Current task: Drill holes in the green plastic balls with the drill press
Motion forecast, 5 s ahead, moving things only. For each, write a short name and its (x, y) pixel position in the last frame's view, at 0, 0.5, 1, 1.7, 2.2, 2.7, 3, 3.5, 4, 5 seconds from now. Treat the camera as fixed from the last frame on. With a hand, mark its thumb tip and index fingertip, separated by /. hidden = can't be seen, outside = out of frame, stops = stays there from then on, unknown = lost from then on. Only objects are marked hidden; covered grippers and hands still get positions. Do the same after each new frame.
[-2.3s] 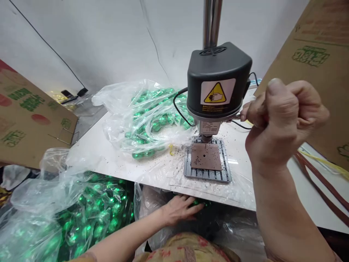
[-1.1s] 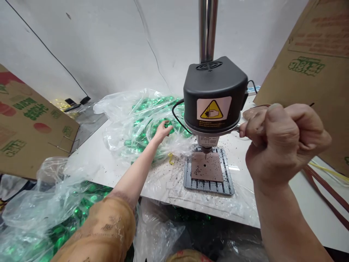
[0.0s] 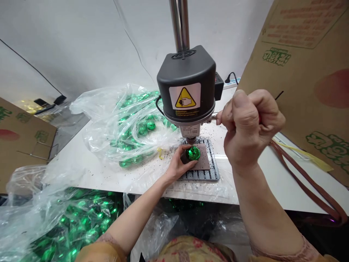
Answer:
drill press feed lever with red grip: (221, 118) (219, 120) (218, 123) (220, 112) (219, 114) (218, 113) (217, 111) (219, 109) (219, 113) (226, 113)
shiny green plastic ball: (194, 154) (194, 154) (194, 154) (190, 156) (195, 218) hidden hidden hidden hidden hidden
shiny green plastic ball: (151, 126) (151, 126) (151, 126) (151, 126) (151, 126) (151, 126) (147, 124) (151, 121) (154, 151) (187, 157)
left hand: (197, 161)/(191, 147) (197, 160)/(191, 148) (198, 160)/(191, 148) (195, 161)/(187, 152) (194, 236)/(201, 226) (166, 152)/(171, 152) (154, 129)/(153, 123) (156, 125)/(154, 119) (156, 143)/(160, 142) (187, 161)/(185, 151)
right hand: (238, 95)/(236, 122) (236, 110)/(238, 137) (228, 130)/(236, 149) (232, 71)/(242, 106) (234, 72)/(240, 107) (234, 76)/(236, 108) (232, 77)/(233, 107) (231, 77)/(234, 107) (235, 77)/(235, 108) (239, 71)/(238, 108)

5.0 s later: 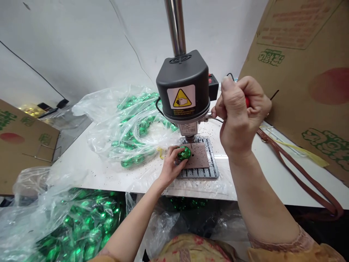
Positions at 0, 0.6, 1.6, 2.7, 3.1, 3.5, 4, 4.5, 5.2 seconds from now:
drill press feed lever with red grip: (219, 111) (220, 113) (221, 113) (221, 113) (220, 113) (214, 118) (211, 123) (212, 122) (214, 124)
shiny green plastic ball: (185, 154) (182, 150) (191, 153) stops
left hand: (187, 159)/(185, 150) (183, 152)/(181, 144) (191, 157)/(188, 146) (195, 157)/(190, 146) stops
right hand: (227, 74)/(231, 106) (225, 77)/(230, 108) (229, 79)/(229, 109) (223, 81)/(231, 110) (223, 83)/(232, 112) (228, 103)/(233, 131) (227, 117)/(238, 140) (220, 128)/(234, 145) (219, 137)/(230, 154)

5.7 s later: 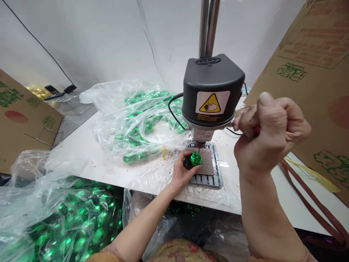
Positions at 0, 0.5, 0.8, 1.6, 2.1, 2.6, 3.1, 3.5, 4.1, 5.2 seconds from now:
drill press feed lever with red grip: (240, 124) (239, 126) (237, 126) (236, 122) (239, 123) (241, 126) (247, 126) (247, 126) (240, 128) (234, 132)
shiny green plastic ball: (195, 159) (194, 212) (191, 216) hidden hidden hidden hidden hidden hidden hidden
shiny green plastic ball: hidden hidden hidden hidden (169, 140) (186, 160) (193, 155) (199, 157) stops
left hand: (201, 164)/(193, 154) (195, 225)/(202, 225) (191, 236)/(200, 243) unknown
right hand: (262, 95)/(260, 128) (266, 99)/(266, 131) (266, 101)/(267, 131) (260, 105)/(264, 135) (261, 105)/(261, 134) (263, 103)/(256, 129) (266, 104)/(259, 132) (266, 105)/(259, 131) (259, 122)/(256, 148) (245, 141)/(254, 161)

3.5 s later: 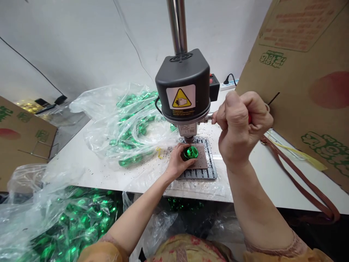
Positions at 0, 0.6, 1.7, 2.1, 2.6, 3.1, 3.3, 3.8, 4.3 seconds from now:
drill press feed lever with red grip: (218, 117) (214, 120) (213, 125) (214, 126) (214, 118) stops
shiny green plastic ball: (192, 153) (192, 153) (193, 153) (193, 154) (189, 156) (191, 213) hidden hidden hidden
left hand: (196, 158)/(191, 146) (197, 159)/(190, 146) (197, 159)/(191, 147) (197, 159)/(191, 147) (194, 159)/(186, 150) (187, 228)/(198, 225) (185, 220)/(191, 201) (165, 132)/(167, 129) (165, 125)/(164, 121)
right hand: (229, 95)/(231, 121) (227, 112)/(231, 138) (221, 132)/(234, 150) (219, 140)/(232, 156) (226, 86)/(235, 117) (229, 88)/(234, 117) (230, 90)/(236, 118) (229, 93)/(235, 119) (229, 95)/(229, 119)

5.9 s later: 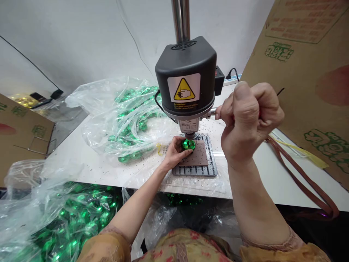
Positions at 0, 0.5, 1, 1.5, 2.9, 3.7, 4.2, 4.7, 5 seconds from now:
left hand: (193, 150)/(185, 140) (197, 156)/(191, 144) (197, 154)/(190, 144) (197, 155)/(190, 144) (194, 154)/(186, 146) (183, 210)/(190, 207) (153, 131)/(153, 130) (150, 130)/(148, 124) (153, 125)/(154, 118)
right hand: (243, 85)/(235, 115) (240, 87)/(238, 116) (240, 101)/(238, 129) (232, 114)/(236, 139) (236, 82)/(239, 118) (237, 85)/(241, 116) (235, 87)/(235, 113) (235, 89)/(236, 117) (235, 89)/(236, 117)

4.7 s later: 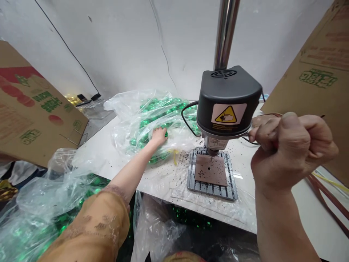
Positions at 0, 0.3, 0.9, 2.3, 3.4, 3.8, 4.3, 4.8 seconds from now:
drill press feed lever with red grip: (255, 135) (257, 135) (259, 137) (254, 139) (251, 142) (259, 135) (256, 136) (254, 135)
shiny green plastic ball: (165, 134) (178, 136) (214, 163) (218, 165) (218, 166) (215, 167) (205, 201) hidden
left hand: (168, 137)/(168, 132) (176, 135)/(176, 128) (205, 161)/(201, 152) (215, 172)/(210, 158) (216, 172)/(209, 158) (214, 172)/(206, 160) (209, 216)/(211, 206) (186, 194)/(193, 193)
right hand: (282, 117)/(278, 143) (282, 117)/(278, 143) (286, 119)/(274, 144) (276, 138)/(278, 165) (258, 157)/(267, 177) (283, 105)/(285, 138) (286, 107)/(286, 138) (283, 110)/(284, 139)

